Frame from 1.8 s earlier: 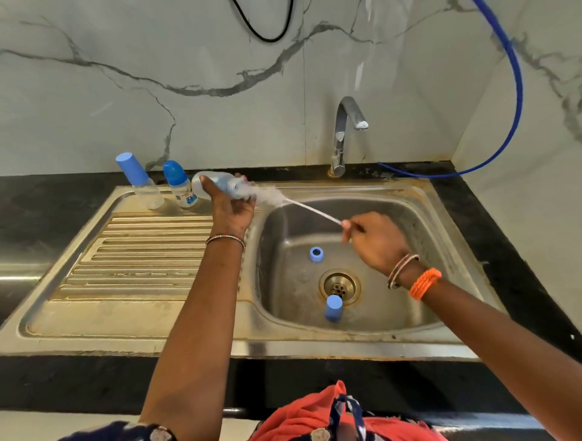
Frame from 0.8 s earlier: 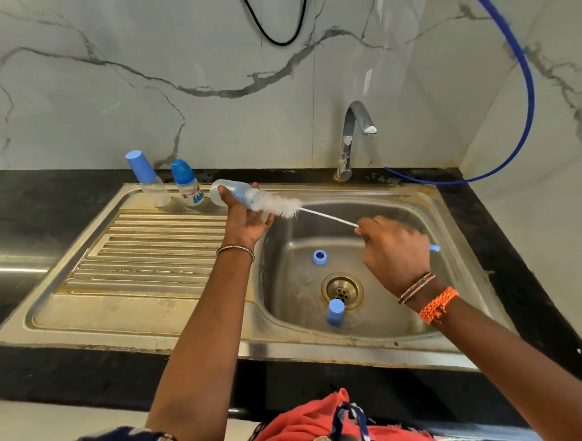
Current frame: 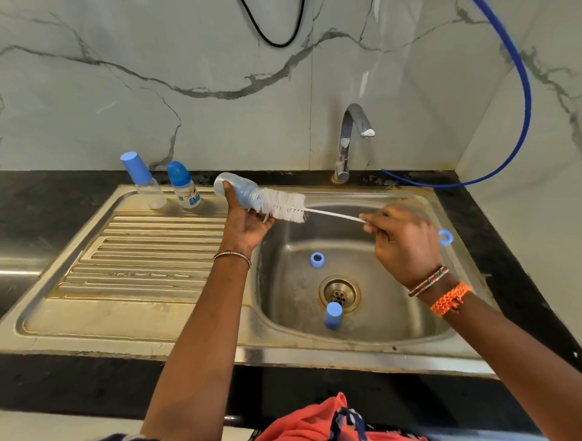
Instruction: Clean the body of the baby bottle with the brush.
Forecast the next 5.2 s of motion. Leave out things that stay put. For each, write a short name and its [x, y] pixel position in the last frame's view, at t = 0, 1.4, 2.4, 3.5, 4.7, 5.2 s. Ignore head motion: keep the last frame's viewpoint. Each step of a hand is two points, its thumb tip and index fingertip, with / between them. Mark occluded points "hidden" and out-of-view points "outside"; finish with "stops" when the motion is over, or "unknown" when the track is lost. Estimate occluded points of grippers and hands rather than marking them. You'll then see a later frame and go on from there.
clear baby bottle body: [239, 190] [241, 201] [231, 213] [220, 191] [230, 180] [259, 172]
blue and white bottle brush: [306, 210] [310, 226] [300, 214] [324, 221] [290, 207] [304, 179]
left hand: [233, 182]/[259, 194] [240, 192]/[244, 192] [232, 202]/[233, 204] [217, 181]/[219, 182] [239, 162]/[227, 174] [273, 160]/[254, 161]
right hand: [375, 224]/[364, 216] [367, 239]/[357, 249] [376, 217]/[380, 228] [396, 244]/[391, 270] [334, 256]/[328, 262] [346, 243]/[336, 250]

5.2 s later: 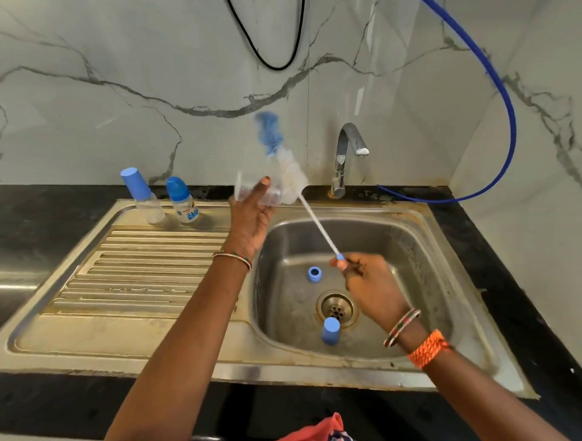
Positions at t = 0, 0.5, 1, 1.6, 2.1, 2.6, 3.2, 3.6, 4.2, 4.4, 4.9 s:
clear baby bottle body: [257, 189] [282, 187] [269, 181] [240, 194] [263, 189] [265, 183] [271, 186] [273, 176] [287, 195] [272, 200] [251, 200]
blue and white bottle brush: [301, 196] [312, 188] [309, 185] [275, 200] [295, 200] [299, 196] [312, 185] [342, 175] [253, 194] [304, 171] [295, 224]
left hand: [271, 178]/[253, 178] [299, 186]/[272, 173] [281, 183]/[255, 170] [235, 172]/[242, 186] [260, 164]/[272, 175] [258, 159]/[270, 170] [276, 177]/[272, 173] [266, 159]/[271, 167] [272, 183]/[286, 187] [262, 189]/[282, 200] [247, 187]/[265, 198]
right hand: [342, 258]/[332, 265] [346, 239]/[333, 248] [343, 239]/[330, 249] [316, 265]/[309, 260] [338, 264]/[339, 253] [339, 261]/[337, 249] [349, 245]/[349, 267] [363, 236]/[345, 244] [301, 273]/[281, 275] [321, 256]/[303, 256] [335, 295]/[316, 301]

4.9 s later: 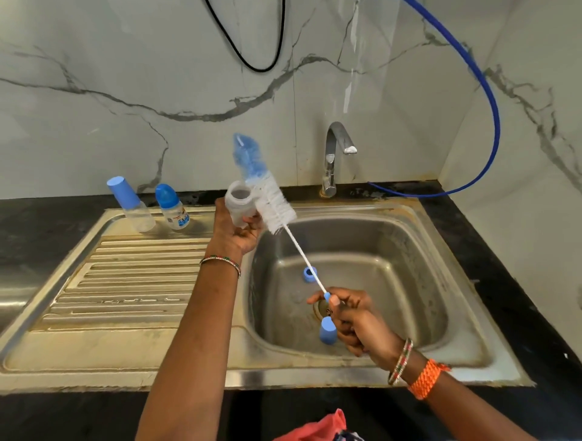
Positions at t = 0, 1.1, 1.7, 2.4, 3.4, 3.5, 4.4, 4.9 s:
clear baby bottle body: [241, 204] [269, 225] [255, 217] [260, 220] [267, 210] [264, 211] [244, 209] [266, 229]
blue and white bottle brush: [286, 226] [305, 232] [295, 235] [296, 249] [298, 209] [294, 208] [286, 216] [319, 207]
left hand: [236, 192]/[256, 201] [260, 210]/[268, 219] [251, 210]/[245, 221] [264, 214]/[243, 216] [271, 204]/[255, 209] [266, 203]/[249, 210] [252, 202]/[228, 205] [263, 218]/[248, 227]
right hand: [330, 296]/[310, 303] [341, 302]/[322, 309] [319, 290]/[298, 292] [330, 294]/[310, 294] [334, 273]/[322, 243] [329, 273]/[319, 243] [325, 256]/[314, 246] [351, 248]/[344, 236]

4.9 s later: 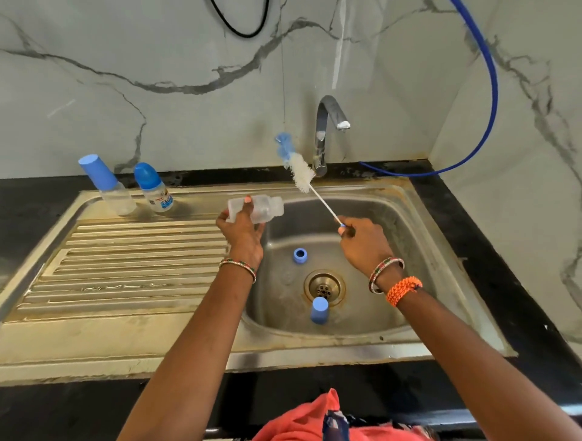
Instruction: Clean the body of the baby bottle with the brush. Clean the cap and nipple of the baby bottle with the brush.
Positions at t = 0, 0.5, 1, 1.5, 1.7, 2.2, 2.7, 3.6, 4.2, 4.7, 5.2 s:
clear baby bottle body: [256, 209] [331, 232] [400, 245] [380, 239] [318, 240] [297, 274] [277, 306] stops
blue and white bottle brush: [310, 186] [428, 227] [466, 245] [473, 246] [473, 246] [473, 246] [473, 246] [473, 246] [469, 249] [388, 217] [325, 210]
blue bottle collar ring: [300, 256] [300, 256] [300, 256] [300, 256] [300, 256] [300, 256] [302, 247] [308, 228] [383, 243] [309, 213] [240, 195]
left hand: [252, 198]/[236, 208] [330, 217]/[333, 229] [409, 229]/[404, 241] [392, 247]/[394, 243] [313, 225]/[320, 239] [220, 266]/[229, 265] [246, 238]/[250, 239] [299, 231]/[314, 227] [380, 230]/[392, 240] [302, 204]/[312, 210] [229, 184]/[239, 189]
right hand: [343, 228]/[336, 216] [475, 276]/[467, 267] [521, 306]/[517, 302] [382, 253]/[396, 224] [310, 248]/[323, 224] [274, 307]/[274, 290] [282, 247]/[287, 244] [300, 227]/[316, 217] [508, 303]/[517, 291] [446, 258]/[439, 252] [395, 233]/[379, 220]

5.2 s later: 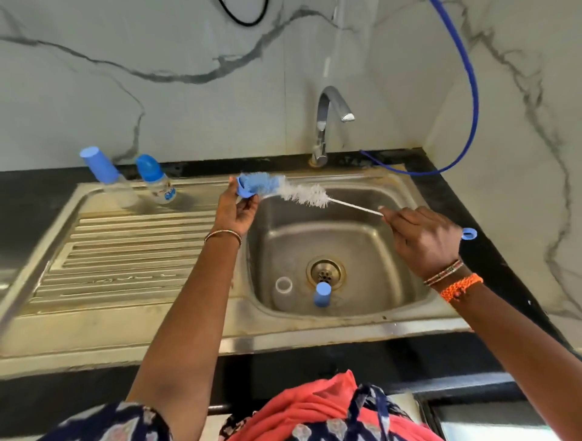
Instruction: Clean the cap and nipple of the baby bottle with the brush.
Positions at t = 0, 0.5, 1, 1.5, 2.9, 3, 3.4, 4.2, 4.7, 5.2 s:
blue and white bottle brush: [329, 199] [308, 198] [296, 194] [307, 192] [299, 200] [299, 192] [295, 203] [291, 192] [302, 194] [300, 194]
blue bottle collar ring: [246, 186] [228, 195] [231, 190] [233, 182] [228, 187] [228, 188] [221, 179] [221, 186] [224, 177] [218, 174]
left hand: [236, 175]/[246, 180] [225, 183]/[230, 189] [219, 184]/[231, 187] [230, 177]/[240, 178] [229, 184]/[231, 180] [230, 179]/[231, 180] [214, 178]/[221, 177] [224, 169]/[228, 176] [220, 162]/[224, 168] [214, 162]/[225, 165]
right hand: [399, 221]/[385, 210] [375, 205]/[356, 192] [355, 214]/[341, 203] [355, 205]/[349, 210] [360, 214]/[364, 219] [366, 209]/[365, 202] [355, 224]/[358, 236] [355, 210]/[354, 200] [367, 212]/[367, 216] [362, 214]/[362, 213]

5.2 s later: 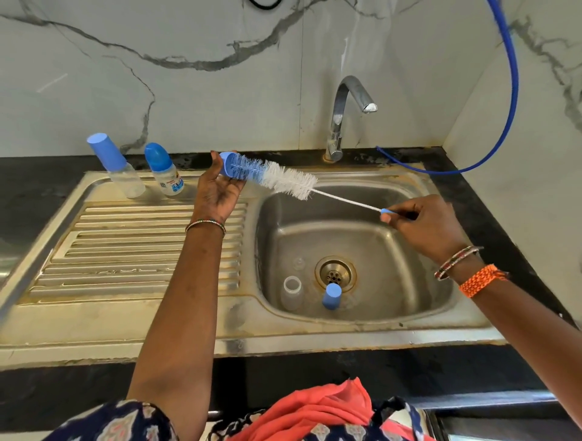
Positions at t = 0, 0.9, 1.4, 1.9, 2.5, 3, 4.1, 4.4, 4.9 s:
blue and white bottle brush: [314, 190] [319, 184] [318, 210] [317, 204] [327, 200] [329, 203] [323, 201] [319, 201] [317, 200]
blue bottle collar ring: [228, 165] [228, 172] [238, 176] [235, 182] [245, 178] [244, 179] [247, 180] [241, 177] [240, 180]
left hand: [226, 151]/[237, 155] [223, 156]/[236, 166] [233, 162]/[244, 169] [232, 168]/[243, 173] [239, 163]/[250, 168] [239, 167]/[248, 170] [245, 165]/[252, 171] [240, 164]/[246, 167] [233, 170]/[243, 171]
right hand: [382, 211]/[382, 211] [395, 205]/[396, 197] [381, 232]/[384, 241] [394, 221]/[400, 215] [420, 225]/[415, 222] [420, 225]/[413, 225] [385, 233]/[390, 236] [380, 235]/[385, 236] [378, 226]/[387, 224]

